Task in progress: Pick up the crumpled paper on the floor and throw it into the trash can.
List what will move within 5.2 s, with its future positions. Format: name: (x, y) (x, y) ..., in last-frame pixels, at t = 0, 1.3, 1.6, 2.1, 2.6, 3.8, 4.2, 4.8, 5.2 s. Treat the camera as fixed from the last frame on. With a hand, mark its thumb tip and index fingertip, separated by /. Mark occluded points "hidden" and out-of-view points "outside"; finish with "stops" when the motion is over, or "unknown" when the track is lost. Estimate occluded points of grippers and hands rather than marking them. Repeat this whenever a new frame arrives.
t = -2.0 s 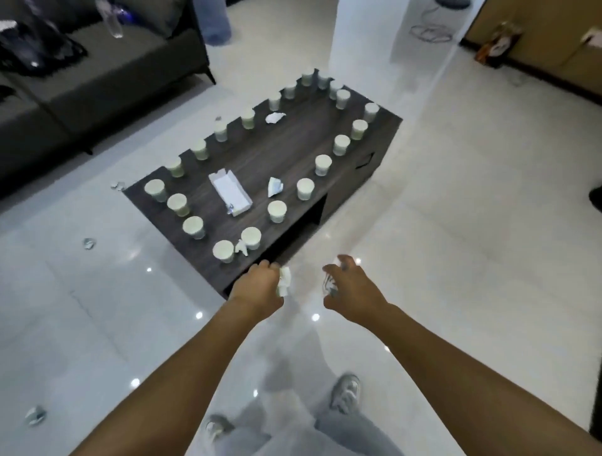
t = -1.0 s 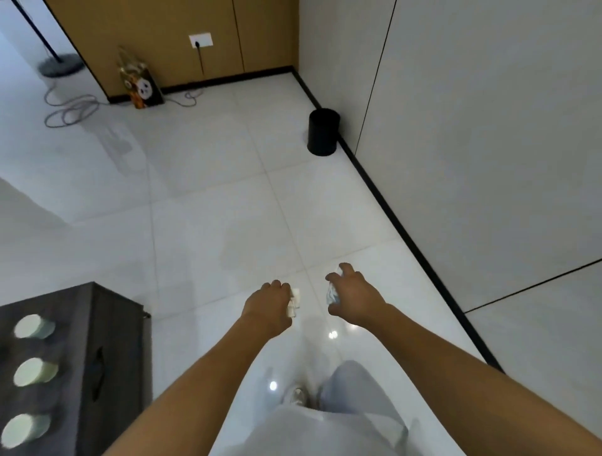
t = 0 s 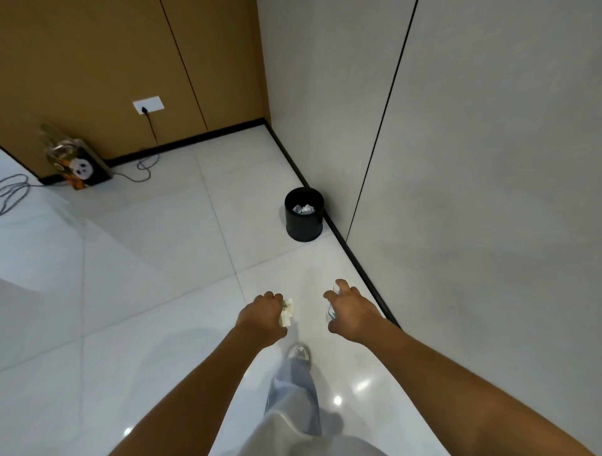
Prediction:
crumpled cream paper: (286, 313) (287, 143) (288, 156) (301, 174) hidden hidden hidden hidden hidden
crumpled blue-white paper: (332, 310) (309, 139) (303, 151) hidden hidden hidden hidden hidden hidden
left hand: (286, 323)/(281, 299) (288, 145)/(282, 141) (288, 157)/(283, 155) (304, 176)/(295, 172) (284, 155)/(280, 157) (226, 315)/(227, 330) outside outside unknown
right hand: (334, 320)/(329, 294) (306, 140)/(306, 135) (300, 155)/(299, 150) (307, 169)/(307, 166) (295, 155)/(293, 151) (223, 292)/(207, 299) outside outside unknown

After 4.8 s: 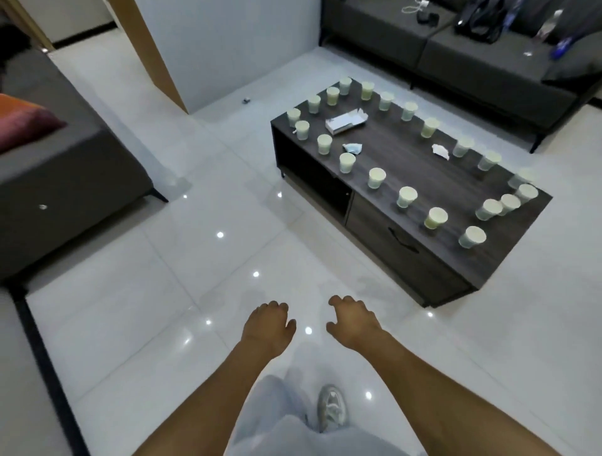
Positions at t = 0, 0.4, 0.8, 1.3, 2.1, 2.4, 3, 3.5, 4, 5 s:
left hand: (292, 316)/(283, 310) (230, 197)/(225, 200) (222, 124)/(218, 129) (218, 59)/(215, 65) (221, 20)/(219, 26) (232, 13)/(229, 19) (242, 69)/(241, 71) (248, 101)/(250, 97) (255, 77)/(259, 76) (310, 29)/(317, 31)
right hand: (328, 320)/(332, 301) (257, 199)/(262, 191) (245, 128)/(248, 125) (239, 61)/(243, 61) (241, 21)/(246, 24) (249, 12)/(253, 15) (254, 63)/(257, 65) (263, 96)/(265, 97) (263, 77)/(267, 79) (320, 38)/(326, 43)

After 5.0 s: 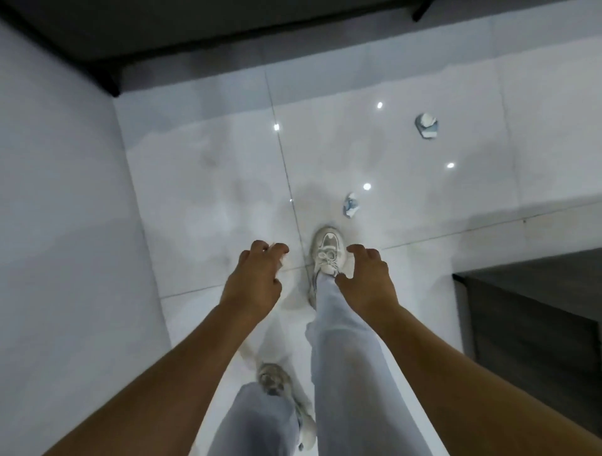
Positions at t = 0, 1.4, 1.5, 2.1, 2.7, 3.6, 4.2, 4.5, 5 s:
crushed blue-white paper cup: hidden (329, 149) (340, 144) outside outside outside outside outside outside
crushed blue-white paper cup: (351, 204) (350, 194) (362, 187) outside outside outside outside outside outside
left hand: (271, 277)/(286, 248) (325, 153)/(341, 144) (334, 148)/(353, 141) outside outside outside outside outside outside
right hand: (339, 271)/(350, 244) (352, 200)/(358, 183) (366, 192)/(372, 174) outside outside outside outside outside outside

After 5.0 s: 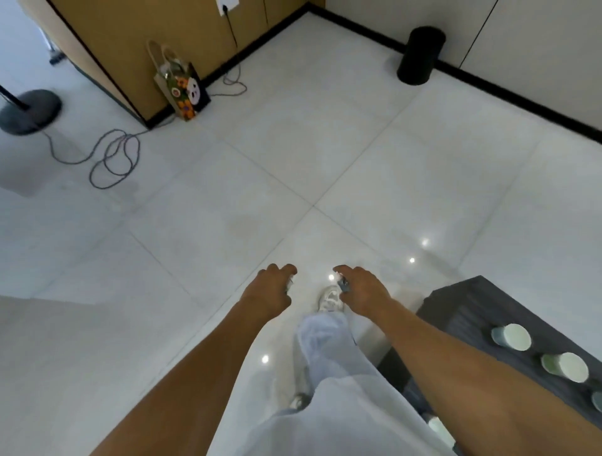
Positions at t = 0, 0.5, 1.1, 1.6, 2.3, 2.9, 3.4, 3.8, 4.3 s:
crushed blue-white paper cup: (290, 282) (332, 142) (360, 29) outside outside outside outside outside hidden
crushed blue-white paper cup: (342, 282) (377, 146) (392, 44) outside outside outside hidden hidden hidden
left hand: (286, 292)/(293, 267) (329, 147)/(337, 134) (356, 31)/(365, 26) outside outside outside outside outside outside
right hand: (344, 290)/(335, 269) (377, 152)/(374, 138) (391, 46)/(392, 37) outside outside outside outside outside outside

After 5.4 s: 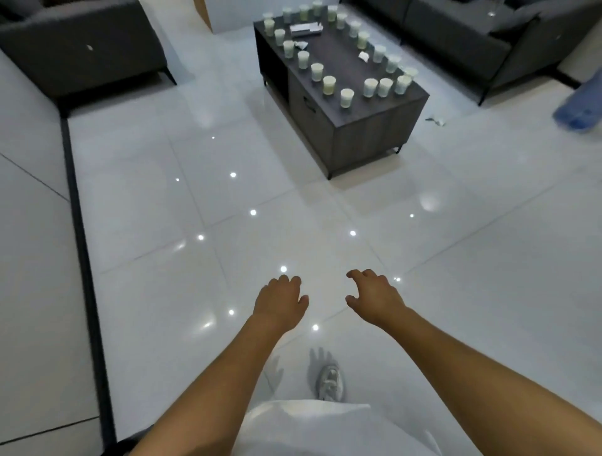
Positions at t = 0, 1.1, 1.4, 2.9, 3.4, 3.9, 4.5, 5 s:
squashed white cup with blue print: (440, 123) (440, 123) (440, 123) (440, 123) (440, 123) (440, 123) (437, 124) (450, 96)
left hand: (307, 291)/(297, 279) (452, 123)/(443, 123) (487, 88)/(476, 90) (500, 14)/(489, 20) (474, 43)/(467, 48) (445, 98)/(440, 101) (435, 117)/(431, 118) (451, 97)/(444, 91)
right hand: (348, 293)/(349, 269) (478, 141)/(481, 134) (512, 104)/(514, 98) (521, 14)/(513, 14) (490, 44)/(485, 45) (458, 102)/(453, 100) (442, 123)/(436, 120) (451, 96)/(446, 92)

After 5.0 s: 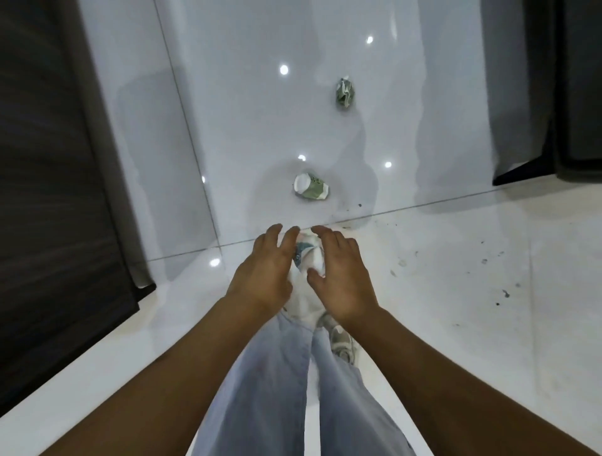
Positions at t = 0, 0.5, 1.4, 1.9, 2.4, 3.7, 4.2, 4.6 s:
squashed white cup with blue print: (309, 252) (259, 263) (244, 208) (235, 209) hidden hidden hidden hidden
green paper cup: (311, 187) (311, 187) (303, 185) (283, 184) outside hidden hidden hidden
left hand: (294, 274)/(298, 219) (250, 293)/(264, 232) (255, 221)/(238, 193) (246, 219)/(225, 189) unknown
right hand: (305, 262)/(311, 224) (226, 269)/(252, 206) (307, 205)/(290, 178) (297, 195)/(272, 178) unknown

